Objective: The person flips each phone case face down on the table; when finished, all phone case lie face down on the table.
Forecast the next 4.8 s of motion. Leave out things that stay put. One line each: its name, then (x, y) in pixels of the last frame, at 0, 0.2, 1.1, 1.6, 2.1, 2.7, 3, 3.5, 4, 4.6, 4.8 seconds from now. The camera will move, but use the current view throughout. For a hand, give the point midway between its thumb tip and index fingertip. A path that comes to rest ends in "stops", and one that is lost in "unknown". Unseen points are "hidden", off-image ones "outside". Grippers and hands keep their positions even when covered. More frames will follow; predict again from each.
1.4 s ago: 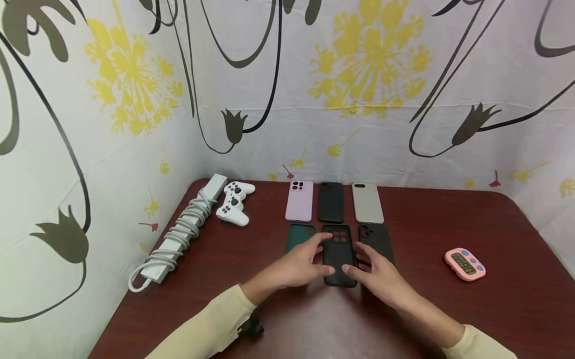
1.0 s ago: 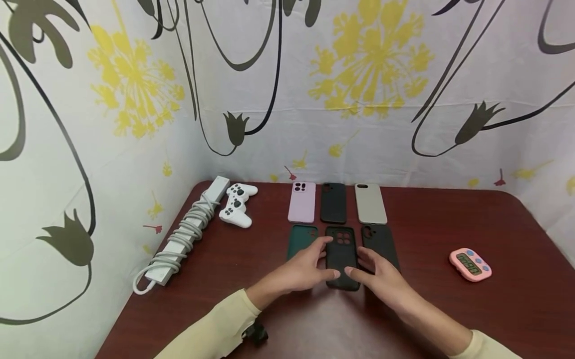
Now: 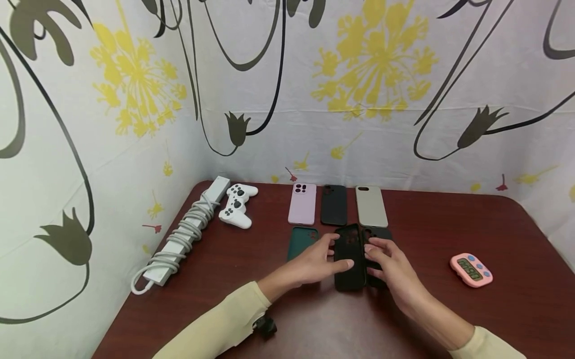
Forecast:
black phone case with printed back: (349, 258) (350, 257) (336, 258) (327, 256) (325, 257) (337, 255) (338, 255) (334, 254) stops
left hand: (351, 247) (352, 246) (340, 238) (323, 238) (318, 243) (329, 245) (333, 247) (335, 249) (335, 252) (337, 256) (337, 257)
right hand: (374, 242) (375, 240) (354, 243) (341, 255) (339, 255) (355, 251) (355, 254) (351, 254) (349, 255) (347, 261) (347, 260)

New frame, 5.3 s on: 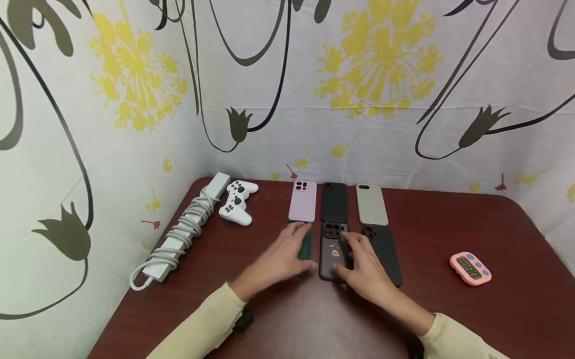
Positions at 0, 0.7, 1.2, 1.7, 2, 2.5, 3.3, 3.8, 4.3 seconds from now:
left hand: (319, 243) (292, 244) (297, 246) (292, 240) (293, 238) (294, 234) (298, 234) (302, 233) (306, 233)
right hand: (343, 249) (309, 252) (303, 250) (308, 244) (313, 243) (320, 238) (326, 236) (328, 234) (321, 233)

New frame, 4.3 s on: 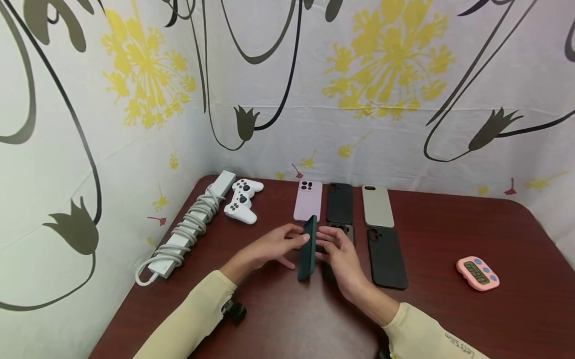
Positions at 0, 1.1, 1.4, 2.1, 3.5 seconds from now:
dark green phone case: (307, 248) (297, 246) (295, 246) (296, 243) (298, 247)
left hand: (312, 233) (304, 226) (299, 227) (292, 225) (296, 234)
right hand: (326, 234) (310, 242) (307, 246) (316, 231) (317, 238)

